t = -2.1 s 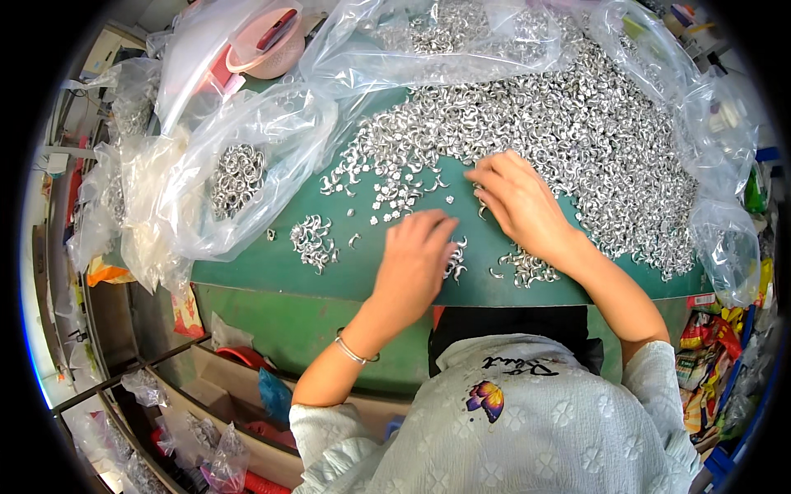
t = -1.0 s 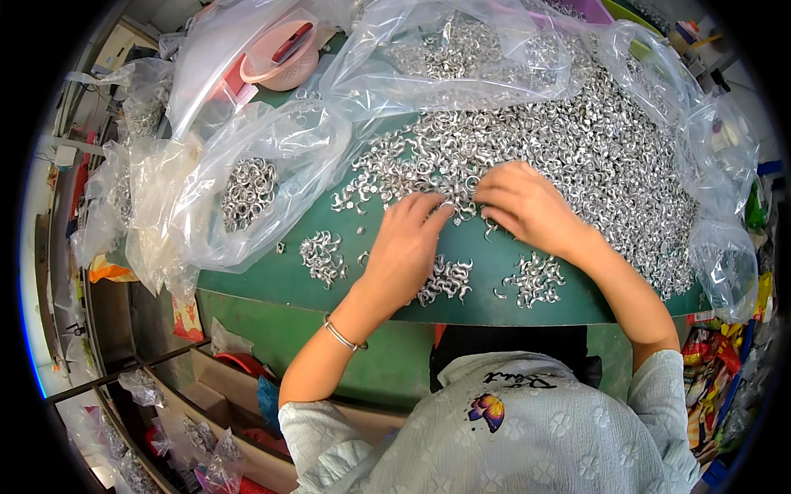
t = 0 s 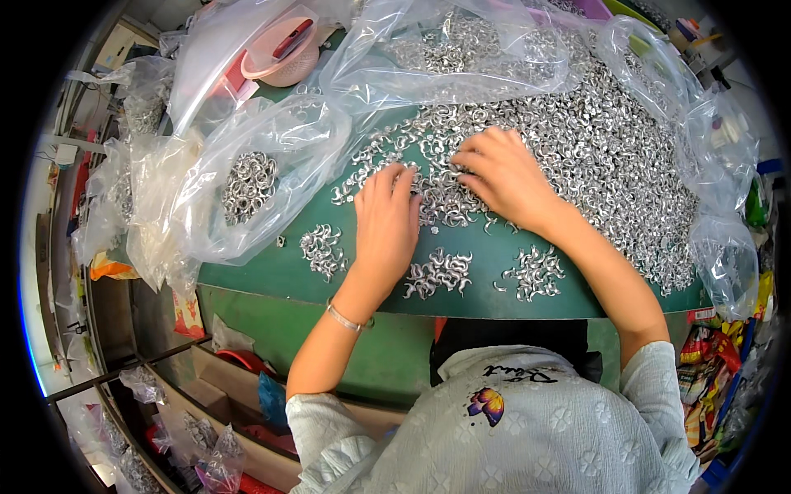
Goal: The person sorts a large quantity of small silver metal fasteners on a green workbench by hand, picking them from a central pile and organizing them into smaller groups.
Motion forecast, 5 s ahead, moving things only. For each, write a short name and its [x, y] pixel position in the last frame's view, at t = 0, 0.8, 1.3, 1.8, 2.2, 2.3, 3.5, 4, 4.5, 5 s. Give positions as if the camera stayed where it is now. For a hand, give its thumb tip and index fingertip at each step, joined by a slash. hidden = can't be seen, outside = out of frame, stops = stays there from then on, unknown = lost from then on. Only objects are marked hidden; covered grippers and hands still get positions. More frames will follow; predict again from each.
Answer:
left hand: [414, 198]/[414, 172] [419, 193]/[420, 176] [443, 182]/[447, 175] [436, 247]/[441, 240] [424, 222]/[423, 199] [423, 208]/[422, 182] [399, 198]/[402, 182] [405, 198]/[410, 186] [411, 199]/[412, 188] [402, 195]/[406, 188]
right hand: [464, 179]/[461, 169] [477, 175]/[471, 169] [478, 212]/[484, 210] [474, 256]/[475, 250] [484, 191]/[484, 184] [494, 193]/[491, 183] [487, 219]/[494, 216] [465, 211]/[464, 200] [483, 191]/[481, 184] [487, 200]/[483, 191]

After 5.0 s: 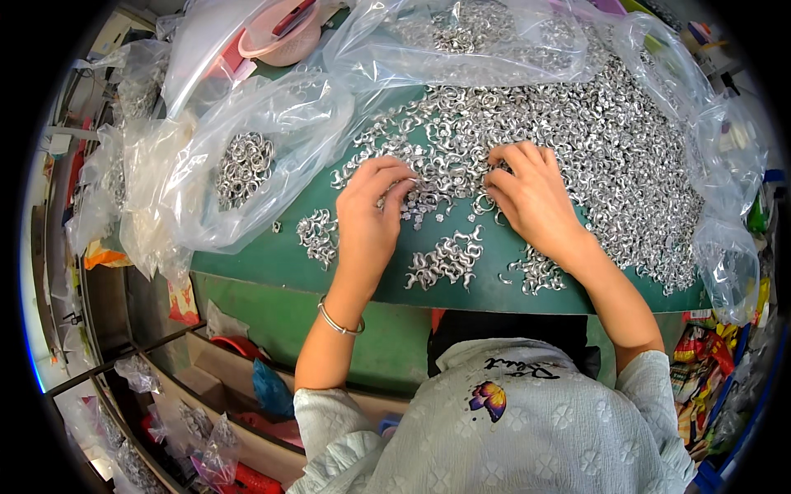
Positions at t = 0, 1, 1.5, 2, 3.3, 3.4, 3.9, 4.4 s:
small silver ring fastener: hidden hidden [475, 148] [494, 160] [458, 200] [446, 197] hidden hidden
small curved silver fastener: [414, 182] [400, 190] hidden hidden hidden hidden hidden hidden
left hand: [406, 181]/[409, 173] [394, 190]/[399, 181] [402, 185]/[396, 178] [399, 187]/[395, 178] [450, 207]/[451, 199] [440, 203]/[442, 192] [329, 150]/[327, 148] [420, 218]/[426, 198]
right hand: [493, 189]/[490, 179] [492, 170]/[485, 160] [478, 152]/[481, 149] [494, 162]/[489, 156] [468, 207]/[462, 192] [455, 198]/[453, 185] [474, 183]/[472, 165] [476, 211]/[477, 205]

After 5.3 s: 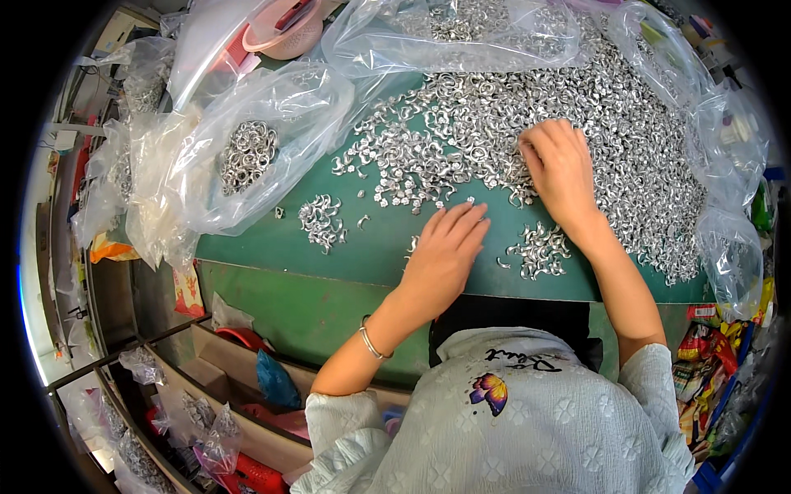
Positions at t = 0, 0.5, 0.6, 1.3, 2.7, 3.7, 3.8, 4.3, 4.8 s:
left hand: [472, 251]/[487, 224] [448, 226]/[463, 202] [445, 197]/[457, 172] [460, 175]/[470, 152] [480, 229]/[498, 211] [408, 159]/[421, 142] [404, 151]/[414, 134] [402, 148]/[404, 132] [433, 146]/[431, 133]
right hand: [522, 153]/[525, 148] [504, 172]/[508, 166] [493, 175]/[496, 167] [502, 174]/[499, 170] [503, 172]/[515, 170] [501, 119]/[501, 94] [517, 98]/[518, 76] [474, 124]/[476, 109] [469, 145]/[458, 118]

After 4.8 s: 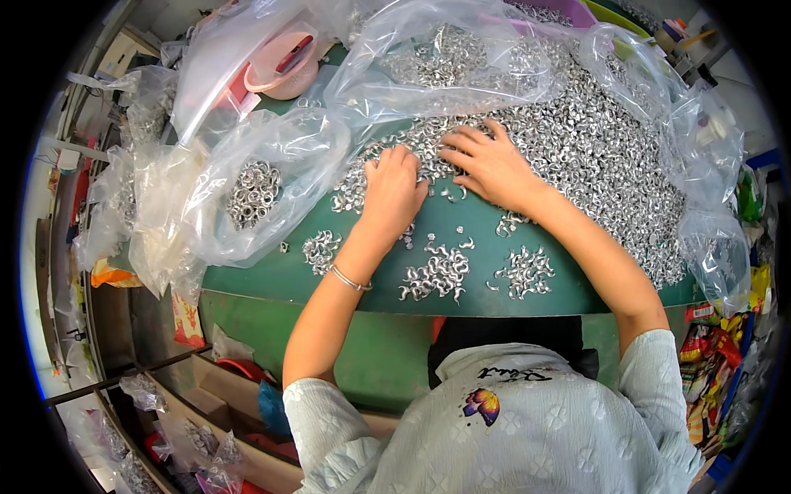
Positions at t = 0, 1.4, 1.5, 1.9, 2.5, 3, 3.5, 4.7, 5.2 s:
right hand: [456, 179]/[444, 154] [530, 253]/[529, 224] [527, 258]/[526, 230] [540, 254]/[541, 233] [566, 232]/[566, 227] [459, 216]/[449, 198] [449, 210]/[445, 201] [442, 195]/[431, 183] [468, 232]/[458, 217]

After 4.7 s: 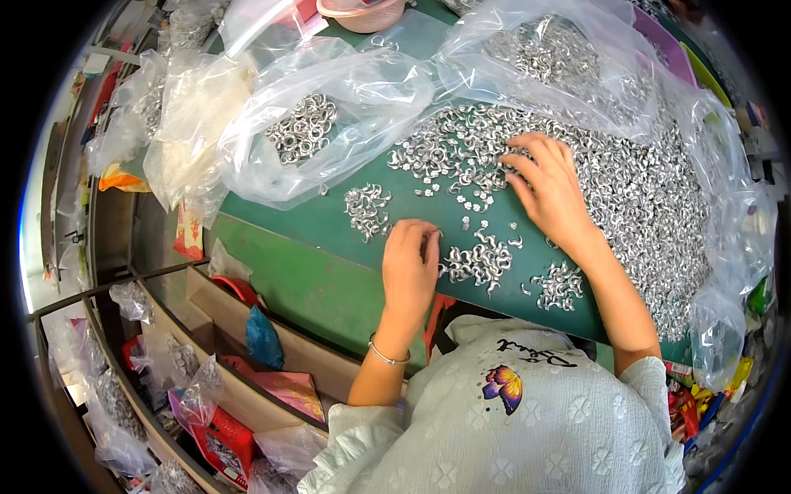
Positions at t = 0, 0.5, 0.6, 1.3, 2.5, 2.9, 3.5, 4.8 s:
left hand: [434, 236]/[432, 229] [405, 236]/[403, 226] [396, 231]/[390, 221] [395, 187]/[387, 165] [430, 223]/[427, 209] [442, 227]/[441, 214] [451, 239]/[455, 231] [477, 224]/[488, 212]
right hand: [505, 182]/[499, 167] [520, 228]/[515, 210] [521, 229]/[517, 210] [478, 182]/[471, 154] [436, 172]/[423, 159] [458, 162]/[462, 157] [513, 167]/[516, 165] [514, 240]/[515, 233]

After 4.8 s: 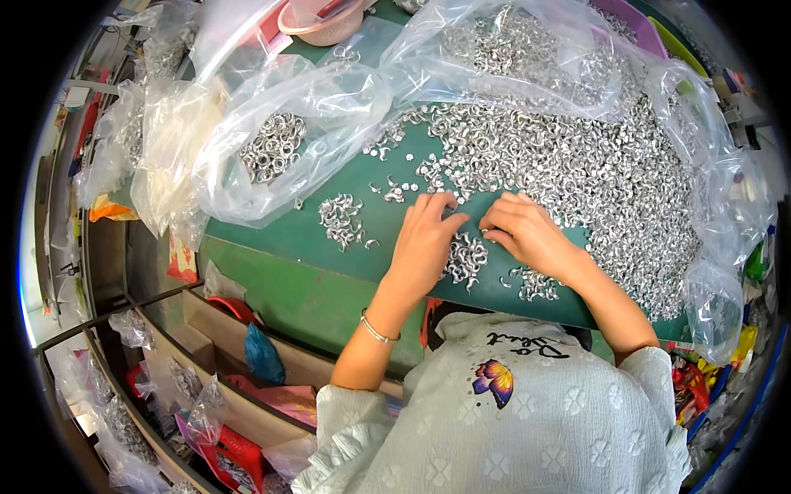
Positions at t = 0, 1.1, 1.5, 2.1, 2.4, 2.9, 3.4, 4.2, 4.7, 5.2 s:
small curved silver fastener: hidden hidden hidden hidden hidden [409, 165] [433, 205] [439, 234] hidden hidden
left hand: [451, 223]/[460, 210] [453, 214]/[471, 187] [450, 152]/[464, 139] [422, 157]/[427, 148] [399, 151]/[408, 148] [409, 167]/[410, 155] [428, 201]/[434, 190] [435, 241]/[438, 224] [428, 218]/[426, 195] [414, 157]/[408, 145]
right hand: [490, 235]/[490, 228] [510, 176]/[503, 161] [482, 142]/[480, 129] [483, 137]/[477, 123] [441, 144]/[434, 120] [447, 150]/[452, 135] [478, 137]/[480, 132] [463, 219]/[466, 212] [440, 164]/[438, 155] [464, 165]/[460, 157]

